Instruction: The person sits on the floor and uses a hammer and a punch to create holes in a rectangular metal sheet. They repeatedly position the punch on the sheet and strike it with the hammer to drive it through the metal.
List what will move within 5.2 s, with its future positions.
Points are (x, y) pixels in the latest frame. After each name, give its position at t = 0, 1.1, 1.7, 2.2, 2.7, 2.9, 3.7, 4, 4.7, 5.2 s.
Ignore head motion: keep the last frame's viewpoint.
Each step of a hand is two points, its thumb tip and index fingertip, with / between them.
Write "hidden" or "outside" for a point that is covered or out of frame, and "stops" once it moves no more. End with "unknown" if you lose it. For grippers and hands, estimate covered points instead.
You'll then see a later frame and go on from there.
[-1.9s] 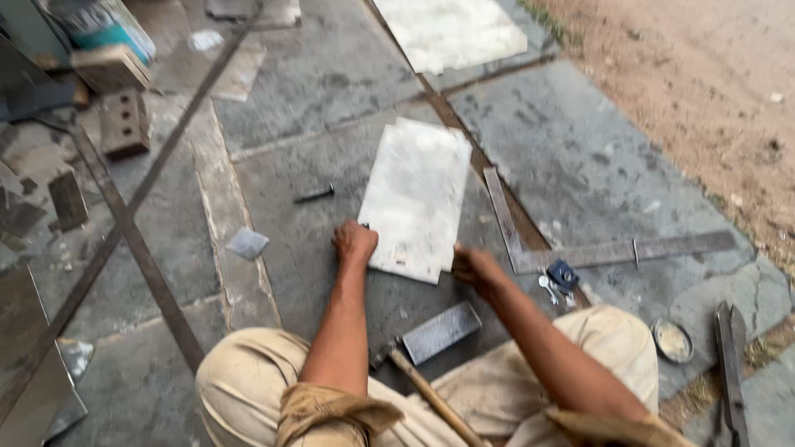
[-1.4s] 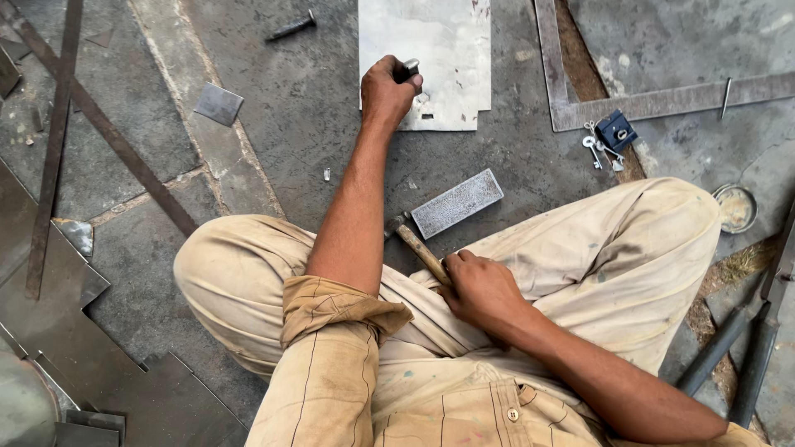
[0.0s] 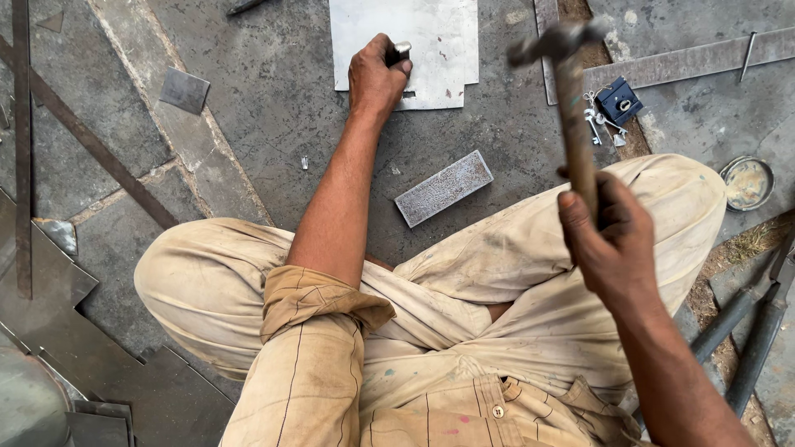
notched rectangular metal sheet: (416, 37) (416, 37) (416, 37) (416, 37) (416, 37) (416, 37) (416, 37) (399, 33) (412, 7) (412, 7)
wooden-handled hammer: (571, 118) (517, 99) (557, 114) (711, 173) (532, 101) (558, 106) (471, 113) (479, 155) (512, 121) (533, 122)
short steel punch: (397, 52) (395, 50) (402, 56) (410, 63) (401, 55) (403, 58) (401, 64) (329, 49) (396, 35) (418, 43)
left hand: (407, 65)/(398, 58) (405, 60)/(398, 55) (408, 63)/(401, 61) (411, 72)/(402, 68) (405, 67)/(400, 59) (407, 71)/(402, 63) (400, 69)/(399, 69) (342, 60)/(326, 52) (406, 47)/(400, 36) (421, 53)/(419, 45)
right hand: (565, 198)/(562, 179) (515, 165)/(523, 176) (547, 186)/(545, 195) (563, 145)/(547, 154) (530, 181)/(532, 189) (549, 191)/(550, 203) (478, 177)/(496, 181) (491, 210)/(509, 224) (503, 199)/(506, 202) (521, 192)/(519, 206)

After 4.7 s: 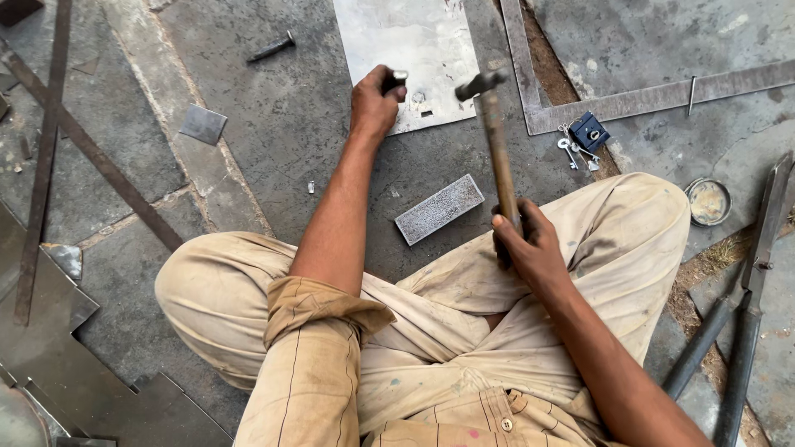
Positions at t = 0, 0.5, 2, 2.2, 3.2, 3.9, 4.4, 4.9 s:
notched rectangular metal sheet: (405, 47) (405, 47) (405, 47) (405, 47) (405, 47) (405, 11) (386, 41) (399, 66)
wooden-handled hammer: (498, 149) (517, 151) (483, 116) (497, 106) (435, 209) (420, 269) (420, 269) (404, 252)
short steel punch: (394, 79) (413, 86) (410, 91) (411, 92) (377, 76) (348, 88) (339, 105) (353, 92)
left hand: (402, 90)/(397, 81) (415, 95)/(414, 88) (413, 98)/(416, 91) (412, 98)/(417, 92) (387, 75)/(383, 72) (357, 92)/(347, 104) (347, 113)/(337, 117) (369, 93)/(349, 84)
right hand: (495, 215)/(497, 219) (510, 210)/(509, 223) (487, 168)/(487, 190) (495, 168)/(495, 187) (447, 237)/(453, 256) (469, 113)/(474, 102) (462, 126)/(459, 116) (405, 272)/(410, 251)

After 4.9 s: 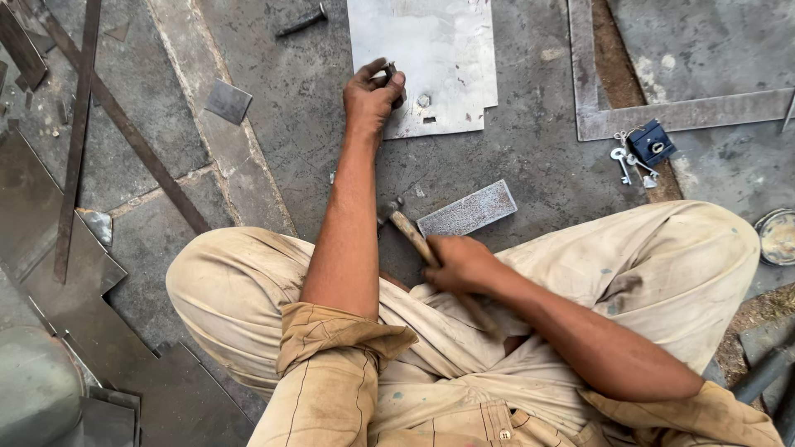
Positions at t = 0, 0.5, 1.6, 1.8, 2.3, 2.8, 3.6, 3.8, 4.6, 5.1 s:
wooden-handled hammer: (425, 251) (541, 105) (482, 81) (528, 69) (483, 89) (618, 81) (471, 110) (453, 210) (417, 361) (417, 361)
short steel punch: (386, 73) (401, 81) (401, 82) (406, 84) (406, 83) (416, 83) (417, 82) (401, 76) (282, 131) (282, 131)
long dark chisel punch: (302, 22) (302, 22) (302, 22) (302, 22) (302, 22) (302, 22) (302, 22) (302, 22) (302, 22) (243, 83)
rectangular steel block: (468, 211) (468, 211) (468, 211) (468, 211) (468, 211) (468, 211) (468, 211) (468, 211) (454, 214) (450, 219)
left hand: (403, 76)/(384, 64) (412, 90)/(404, 76) (413, 89)/(405, 77) (415, 90)/(411, 80) (414, 89)/(412, 81) (419, 89)/(420, 82) (421, 85)/(423, 76) (416, 63)/(418, 57) (373, 52)/(357, 7) (320, 50)/(304, 41)
right hand: (423, 274)/(431, 250) (515, 128)/(516, 118) (490, 131)/(498, 124) (521, 104)/(526, 92) (492, 135)/(499, 133) (531, 116)/(562, 94) (485, 151)/(496, 145) (466, 226)/(467, 223) (474, 214)/(473, 172) (464, 230)/(463, 186)

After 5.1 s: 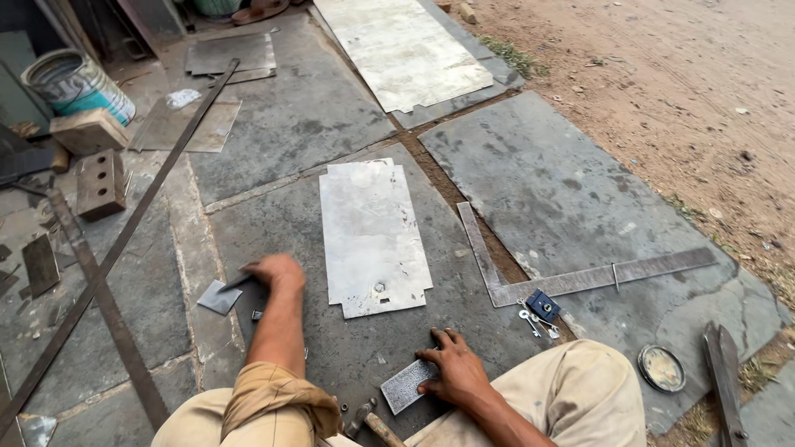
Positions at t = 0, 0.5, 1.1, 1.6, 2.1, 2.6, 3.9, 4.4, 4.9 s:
wooden-handled hammer: (379, 428) (379, 428) (379, 428) (379, 428) (379, 428) (379, 428) (430, 393) (437, 370) (465, 288)
long dark chisel punch: (236, 282) (212, 312) (212, 312) (212, 312) (212, 312) (212, 312) (238, 265) (352, 248) (384, 261)
rectangular steel block: (410, 385) (411, 378) (411, 364) (429, 308) stops
left hand: (299, 258)/(286, 253) (347, 283)/(345, 292) (357, 272)/(356, 272) (357, 291)/(353, 299) (365, 294)/(359, 304) (340, 286)/(326, 307) (256, 268)/(245, 270) (363, 234)/(363, 234) (397, 254)/(390, 256)
right hand: (424, 396)/(417, 354) (433, 391)/(421, 345) (433, 378)/(431, 335) (417, 336)/(447, 312) (405, 322)/(438, 291) (418, 318)/(441, 294) (413, 377)/(421, 375) (420, 369)/(418, 360) (470, 335)/(470, 341)

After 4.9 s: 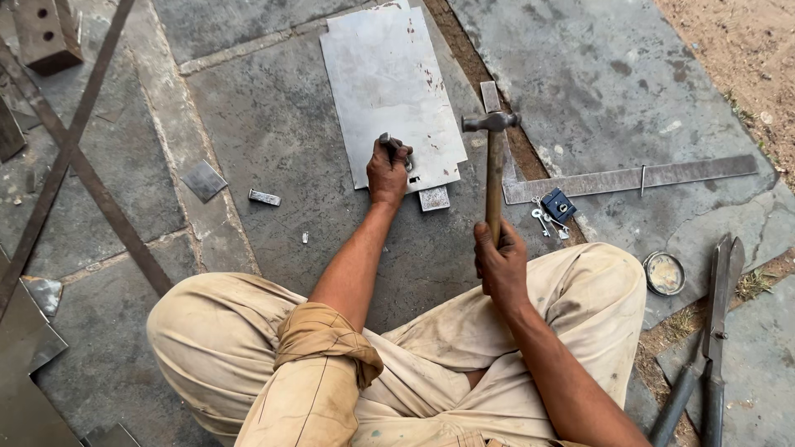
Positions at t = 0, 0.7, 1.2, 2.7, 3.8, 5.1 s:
wooden-handled hammer: (494, 180) (650, 202) (490, 137) (685, 154) (581, 130) (672, 207)
long dark chisel punch: (391, 147) (412, 151) (389, 140) (402, 147) (398, 142) (409, 148)
left hand: (406, 139)/(398, 141) (419, 157)/(414, 151) (405, 142)/(403, 143) (412, 149)/(408, 151) (409, 148)/(406, 147) (417, 156)/(412, 154)
right hand: (479, 231)/(477, 237) (562, 200)/(560, 204) (503, 207)/(512, 216) (615, 167)/(606, 166) (525, 164)/(549, 120) (570, 191)/(567, 196)

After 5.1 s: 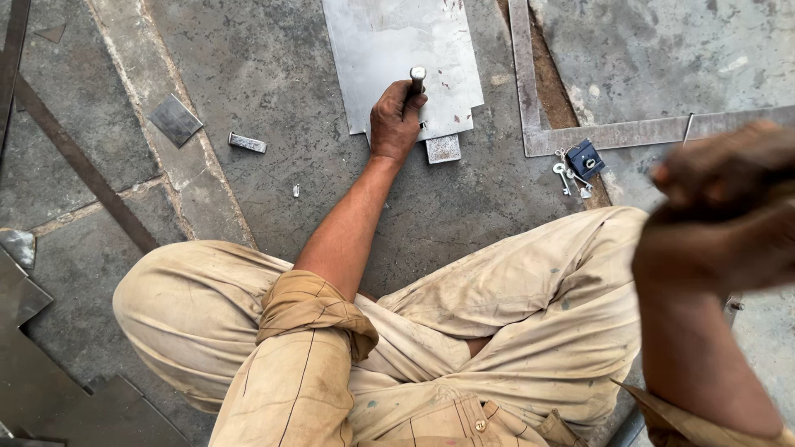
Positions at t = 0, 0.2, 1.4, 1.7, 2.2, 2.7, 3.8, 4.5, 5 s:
wooden-handled hammer: (752, 192) (476, 109) (476, 109) (531, 84) (793, 128) (501, 133) (794, 245) (473, 208) (487, 206)
long dark chisel punch: (416, 83) (413, 89) (414, 83) (393, 72) (412, 83) (415, 86) (421, 93) (414, 114) (440, 215)
left hand: (426, 93)/(420, 90) (420, 93)/(418, 90) (419, 94)/(415, 90) (404, 79)/(406, 81) (415, 93)/(412, 90) (415, 95)/(413, 89) (416, 102)/(416, 93) (417, 114)/(412, 113) (444, 146)/(423, 90)
right hand: (616, 158)/(608, 163) (504, 168)/(518, 179) (508, 161)/(523, 172) (541, 162)/(547, 171) (700, 164)/(692, 150) (520, 194)/(535, 206) (696, 210)/(667, 203) (486, 252)/(483, 274) (492, 237)/(484, 257)

